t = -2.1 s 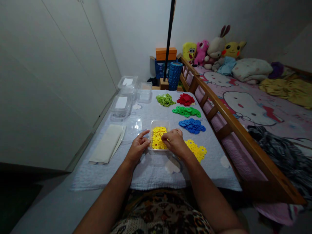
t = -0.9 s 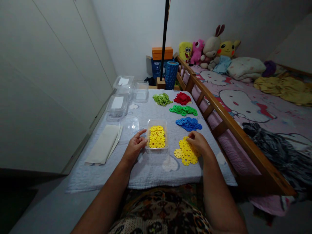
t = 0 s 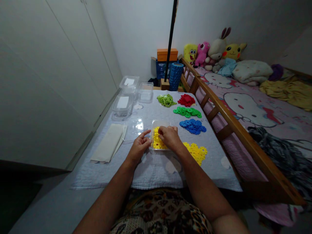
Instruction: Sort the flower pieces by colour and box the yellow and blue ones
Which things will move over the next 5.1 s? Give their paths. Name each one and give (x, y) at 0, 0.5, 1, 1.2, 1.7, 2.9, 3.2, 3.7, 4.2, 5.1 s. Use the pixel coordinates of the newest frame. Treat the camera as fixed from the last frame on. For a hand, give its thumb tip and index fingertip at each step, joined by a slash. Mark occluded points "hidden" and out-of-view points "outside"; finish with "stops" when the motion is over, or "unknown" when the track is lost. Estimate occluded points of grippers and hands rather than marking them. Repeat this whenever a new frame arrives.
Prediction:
pile of yellow flower pieces: (196, 153) (196, 153) (196, 153) (196, 153) (196, 153) (196, 153) (196, 153) (196, 153) (193, 151) (182, 138)
right hand: (160, 135)/(158, 134) (189, 136)/(188, 134) (203, 150)/(204, 149) (204, 150)/(204, 150) (205, 150)/(205, 149) (178, 132)/(175, 130) (196, 142)/(195, 141) (195, 147)/(195, 146) (186, 158)/(192, 143) (174, 141)/(176, 137)

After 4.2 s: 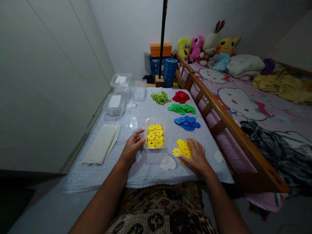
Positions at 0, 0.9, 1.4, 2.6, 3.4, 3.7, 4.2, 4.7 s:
pile of yellow flower pieces: (183, 150) (173, 138) (176, 140) (172, 139) stops
yellow flower piece: hidden hidden hidden (178, 135) (163, 130) (158, 133) hidden hidden
left hand: (146, 139)/(144, 131) (146, 139)/(145, 131) (145, 139)/(144, 131) (148, 129)/(145, 124) (148, 132)/(147, 124) (146, 135)/(147, 125) stops
right hand: (181, 155)/(186, 139) (169, 139)/(171, 134) (181, 139)/(179, 135) (178, 135)/(177, 135) (166, 130)/(166, 130) (159, 133)/(158, 134) (179, 133)/(179, 132) (179, 136)/(178, 136)

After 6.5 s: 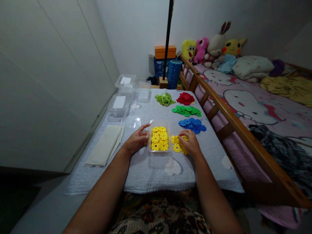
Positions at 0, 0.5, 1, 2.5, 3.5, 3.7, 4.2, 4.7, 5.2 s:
yellow flower piece: (178, 137) (165, 135) (164, 137) hidden hidden hidden hidden hidden hidden
yellow flower piece: hidden hidden hidden (191, 145) (191, 145) (190, 144) (192, 144) (189, 138) (160, 133)
right hand: (180, 137)/(178, 137) (167, 136)/(167, 136) (168, 137)/(166, 137) (165, 142)/(163, 142) (192, 144)/(192, 142) (191, 145)/(192, 143) (192, 145)/(193, 143) (189, 139)/(190, 140) (161, 134)/(160, 135)

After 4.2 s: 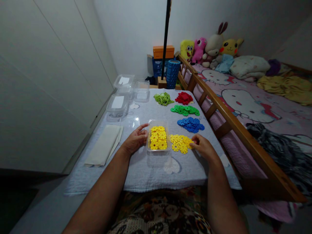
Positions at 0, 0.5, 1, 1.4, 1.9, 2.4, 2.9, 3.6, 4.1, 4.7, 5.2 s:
yellow flower piece: (191, 142) (187, 137) (159, 133) hidden hidden hidden hidden hidden hidden hidden hidden
yellow flower piece: hidden hidden hidden hidden (188, 140) (187, 137) (160, 137) hidden hidden hidden hidden
yellow flower piece: hidden hidden hidden hidden hidden hidden hidden (186, 139) (186, 138) (164, 131) hidden
right hand: (191, 144)/(191, 141) (187, 137)/(189, 139) (160, 134)/(159, 134) (173, 130)/(170, 128) (187, 142)/(188, 139) (186, 137)/(188, 138) (161, 139)/(159, 138) (188, 139)/(187, 137) (189, 138)/(189, 139) (165, 131)/(162, 131) (172, 128)/(169, 125)

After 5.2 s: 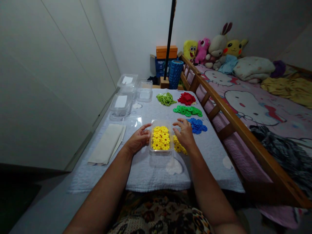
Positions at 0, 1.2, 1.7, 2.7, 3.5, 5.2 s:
yellow flower piece: hidden (173, 130) (167, 130) hidden hidden hidden
yellow flower piece: hidden hidden hidden (175, 138) (163, 136) hidden
right hand: (175, 128)/(172, 125) (176, 130)/(177, 131) (170, 129)/(169, 128) (175, 140)/(174, 136) (164, 137)/(163, 138) (179, 141)/(180, 140)

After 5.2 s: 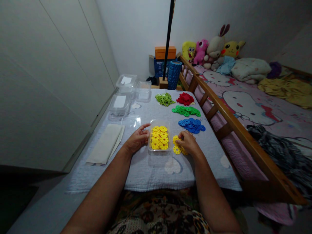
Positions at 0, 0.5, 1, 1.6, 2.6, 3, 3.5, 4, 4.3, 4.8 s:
yellow flower piece: (176, 140) (168, 131) (157, 132) hidden hidden hidden hidden hidden hidden hidden
yellow flower piece: hidden hidden hidden (176, 138) (159, 131) hidden hidden hidden hidden hidden
yellow flower piece: hidden hidden hidden hidden hidden (180, 141) (180, 141) (169, 124) (164, 127) (163, 129)
right hand: (177, 141)/(179, 139) (170, 132)/(172, 132) (159, 134)/(158, 133) (177, 140)/(179, 138) (160, 132)/(160, 131) (180, 132)/(179, 131) (180, 141)/(182, 140) (170, 124)/(171, 126) (165, 126)/(163, 127) (181, 131)/(180, 130)

